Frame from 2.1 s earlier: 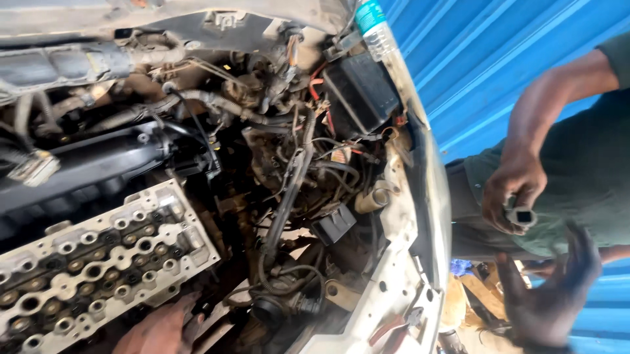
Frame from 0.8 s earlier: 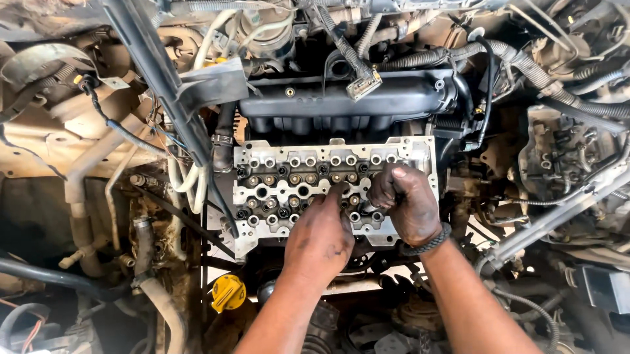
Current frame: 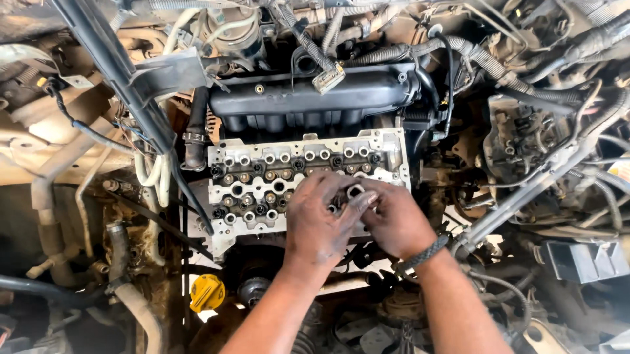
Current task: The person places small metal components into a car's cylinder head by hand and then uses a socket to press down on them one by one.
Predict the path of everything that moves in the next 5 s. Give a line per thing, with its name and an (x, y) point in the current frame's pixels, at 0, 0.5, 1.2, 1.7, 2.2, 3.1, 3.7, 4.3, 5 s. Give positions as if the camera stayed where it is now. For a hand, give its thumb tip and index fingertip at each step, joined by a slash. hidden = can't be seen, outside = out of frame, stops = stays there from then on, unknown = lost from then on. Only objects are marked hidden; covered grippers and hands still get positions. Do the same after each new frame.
metal socket: (355, 194) (345, 191) hidden hidden (341, 183) (360, 188) (348, 184) (344, 185) (357, 181)
left hand: (372, 197)/(359, 176) (371, 190)/(373, 173) (363, 213)/(380, 179) (370, 203)/(379, 179) (369, 195)/(373, 163) (370, 203)/(375, 174) (371, 203)/(373, 157) (369, 200)/(367, 175) (363, 191)/(360, 171)
right hand: (354, 211)/(352, 181) (355, 205)/(347, 189) (354, 211)/(344, 190) (354, 207)/(347, 192) (347, 200)/(344, 182) (352, 208)/(346, 187) (350, 203)/(345, 188) (350, 203)/(344, 180) (351, 199)/(348, 169)

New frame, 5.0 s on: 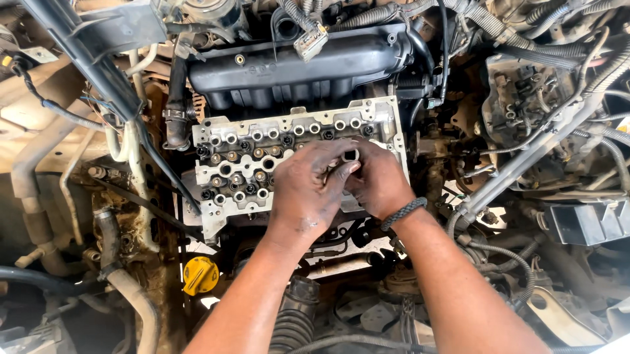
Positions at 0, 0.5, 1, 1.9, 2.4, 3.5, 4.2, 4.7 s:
metal socket: (349, 156) (347, 168) (342, 156) (349, 166) (353, 173) hidden hidden hidden
left hand: (354, 166)/(351, 144) (372, 179)/(364, 151) (362, 170)/(358, 142) (355, 178)/(380, 148) (358, 173)/(371, 158) (395, 129)/(394, 124) (388, 125)/(381, 138) (375, 111)/(379, 126)
right hand: (345, 177)/(340, 145) (335, 180)/(335, 160) (346, 178)/(343, 154) (352, 182)/(343, 169) (345, 184)/(341, 161) (345, 178)/(337, 167) (391, 158)/(379, 141) (339, 168)/(339, 166)

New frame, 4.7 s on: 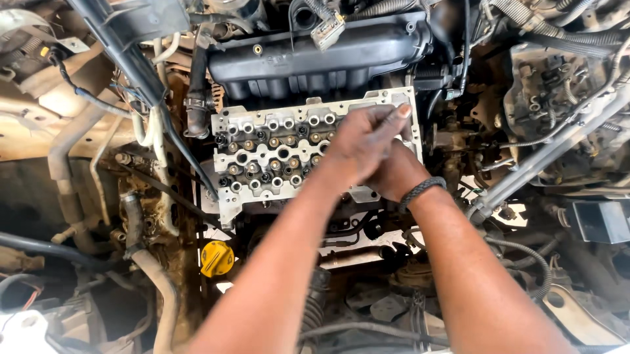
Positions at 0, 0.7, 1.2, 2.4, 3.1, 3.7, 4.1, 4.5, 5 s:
metal socket: hidden (355, 142) (358, 140) (314, 143) (315, 148) (314, 154) (301, 154) (300, 148) hidden
left hand: (391, 103)/(395, 119) (388, 123)/(389, 117) (397, 127)/(394, 117) (312, 129)/(327, 119) (332, 123)/(325, 112) (327, 132)/(305, 114) (317, 130)/(308, 106) (306, 142)/(290, 119) (266, 274)/(258, 225)
right hand: (354, 161)/(353, 159) (357, 160)/(355, 151) (353, 156)/(352, 151) (322, 176)/(317, 164) (310, 164)/(314, 153) (320, 156)/(319, 163) (310, 177)/(303, 155) (311, 171)/(304, 144) (316, 190)/(319, 182)

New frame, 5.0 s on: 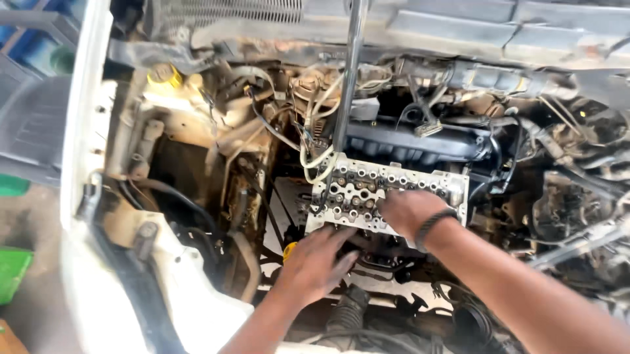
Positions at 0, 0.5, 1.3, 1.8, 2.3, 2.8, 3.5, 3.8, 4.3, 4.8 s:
left hand: (355, 250)/(346, 221) (325, 283)/(308, 277) (320, 287)/(308, 284) (316, 288)/(304, 286) (317, 289)/(304, 282) (316, 288)/(303, 285) (318, 291)/(302, 289) stops
right hand: (386, 207)/(385, 202) (371, 202)/(382, 199) (363, 186)/(377, 192) (370, 191)/(374, 190) (373, 189)/(382, 190) (373, 180)/(387, 180) (372, 194)/(382, 190) (373, 195)/(368, 183) (381, 190)/(387, 184) (381, 190)/(382, 189)

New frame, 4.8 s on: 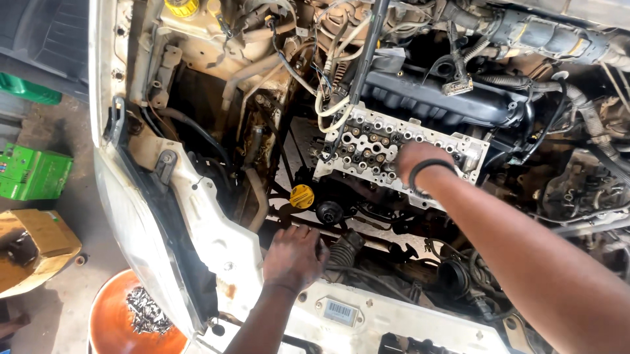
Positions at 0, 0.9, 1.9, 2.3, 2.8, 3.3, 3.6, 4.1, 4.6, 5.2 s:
right hand: (405, 174)/(406, 173) (397, 164)/(406, 177) (395, 162)/(403, 173) (402, 164)/(411, 176) (390, 175)/(395, 171) (406, 179)/(407, 178) (394, 161)/(403, 169) (401, 160)/(404, 168) (396, 161)/(407, 169) (402, 183)/(403, 179)

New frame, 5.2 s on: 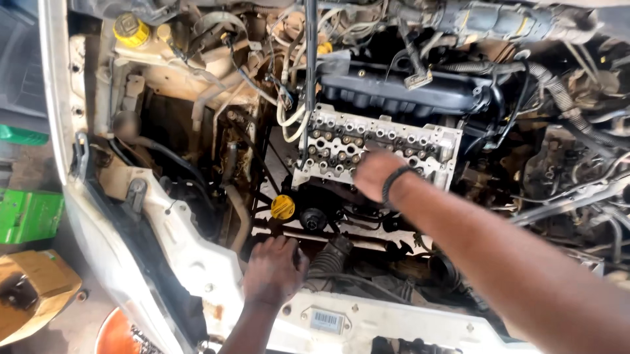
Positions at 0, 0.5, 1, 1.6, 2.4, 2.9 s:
metal socket: hidden hidden hidden (355, 150) (351, 153) (339, 162)
left hand: (304, 253)/(291, 251) (308, 253)/(293, 243) (309, 254)/(296, 244) (304, 222)/(307, 206) (323, 172)/(342, 155) (333, 171)/(345, 155)
right hand: (376, 181)/(377, 176) (367, 168)/(376, 165) (370, 170)/(377, 167) (339, 155)/(354, 146) (337, 158)/(349, 148) (335, 170)/(331, 153)

